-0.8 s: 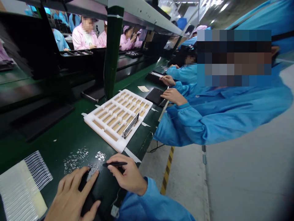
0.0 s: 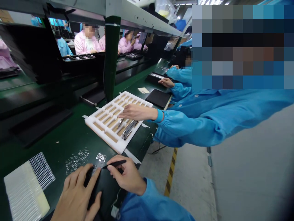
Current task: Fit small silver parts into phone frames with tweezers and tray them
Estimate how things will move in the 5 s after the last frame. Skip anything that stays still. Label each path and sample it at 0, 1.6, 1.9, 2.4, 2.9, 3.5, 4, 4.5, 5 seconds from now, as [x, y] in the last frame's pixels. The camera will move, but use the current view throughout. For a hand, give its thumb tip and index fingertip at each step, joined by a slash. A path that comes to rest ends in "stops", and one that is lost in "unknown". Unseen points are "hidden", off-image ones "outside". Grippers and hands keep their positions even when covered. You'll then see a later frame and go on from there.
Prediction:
black tweezers: [114, 164] [119, 158] [124, 159] [119, 160] [120, 167] [94, 205] [95, 204] [97, 216] outside
phone frame with blue strips: [130, 130] [130, 130] [134, 121] [132, 121] [110, 170] outside outside stops
left hand: [95, 190]/[100, 171] [115, 150]/[117, 143] [138, 125]/[134, 121] [129, 117]/[129, 115] unknown
right hand: [107, 167]/[106, 166] [106, 162]/[106, 160] [105, 166]/[107, 166] [107, 163]/[107, 161] [110, 172]/[107, 170] [84, 215]/[80, 216] [86, 212]/[81, 213] outside/[78, 220] outside

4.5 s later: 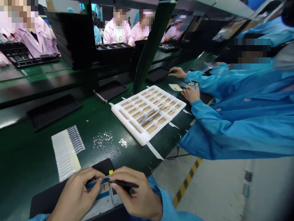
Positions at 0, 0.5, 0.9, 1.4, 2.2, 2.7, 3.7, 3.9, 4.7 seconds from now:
black tweezers: [123, 184] [122, 193] [123, 192] [122, 196] [123, 194] [123, 194] [121, 198] [127, 192] [139, 181]
left hand: [103, 178]/[105, 182] [102, 177]/[104, 181] [102, 178]/[106, 181] [103, 177]/[107, 177] [101, 180]/[106, 176] [99, 178]/[102, 182] [98, 178]/[101, 181] [90, 168]/[90, 166] [79, 160]/[80, 158]
right hand: [114, 185]/[108, 180] [113, 189]/[104, 185] [114, 190]/[106, 185] [114, 190]/[104, 184] [114, 189]/[106, 187] [115, 188]/[107, 187] [115, 191]/[105, 186] [119, 188]/[111, 184] [131, 177]/[122, 174]

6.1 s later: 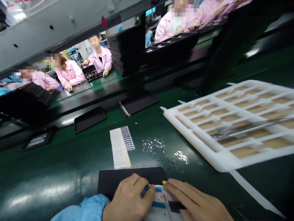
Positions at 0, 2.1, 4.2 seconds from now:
black tweezers: [177, 206] [202, 180] [223, 194]
phone frame with blue strips: [250, 130] [250, 130] [157, 191]
left hand: [152, 196]/[154, 187] [190, 123]/[178, 114] [149, 176]/[153, 175]
right hand: [190, 200]/[164, 186] [221, 173]/[187, 172] [197, 182]/[190, 181]

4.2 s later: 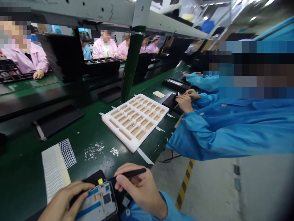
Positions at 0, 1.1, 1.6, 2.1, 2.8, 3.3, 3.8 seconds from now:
black tweezers: [129, 174] [111, 185] [112, 194] [110, 195] [130, 188] [116, 207] [105, 201]
phone frame with blue strips: [94, 204] [92, 209] stops
left hand: [88, 192]/[94, 186] [92, 190]/[96, 188] [94, 189]/[97, 187] [77, 186]/[81, 179] [70, 175]/[71, 171] [90, 203]/[90, 201] [75, 212]/[85, 201]
right hand: [116, 175]/[114, 177] [101, 187]/[98, 189] [101, 196]/[95, 192] [101, 195]/[95, 193] [122, 182]/[110, 188] [102, 194]/[98, 199] [103, 188]/[101, 187]

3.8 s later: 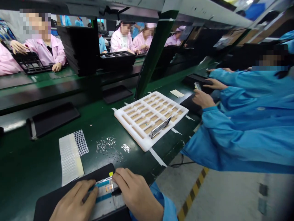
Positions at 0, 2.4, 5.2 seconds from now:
black tweezers: [117, 192] [140, 172] [147, 171]
phone frame with blue strips: [104, 198] hidden [22, 129]
phone frame with blue strips: [160, 128] [160, 128] [108, 194]
left hand: [88, 196]/[96, 188] [136, 112]/[129, 112] [102, 182]/[108, 176]
right hand: [116, 179]/[112, 178] [151, 170]/[133, 168] [139, 171]/[135, 171]

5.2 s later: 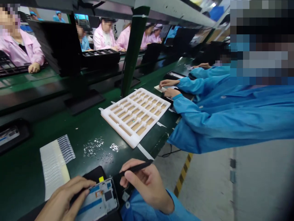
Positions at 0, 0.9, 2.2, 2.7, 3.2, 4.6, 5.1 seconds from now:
black tweezers: [132, 170] [112, 178] [122, 177] [129, 185] [110, 201] [146, 163] [131, 174]
phone frame with blue strips: [96, 201] [95, 205] [90, 203] [90, 203] [93, 206] hidden [67, 105]
left hand: [89, 190]/[96, 182] [94, 185]/[97, 188] [70, 164]/[69, 161] [67, 177]/[71, 171] [85, 207]/[86, 191] unknown
right hand: [124, 171]/[121, 172] [103, 182]/[100, 184] [114, 179]/[108, 178] [122, 181]/[112, 182] [113, 189]/[101, 196] [140, 158]/[125, 164] [137, 168]/[121, 171]

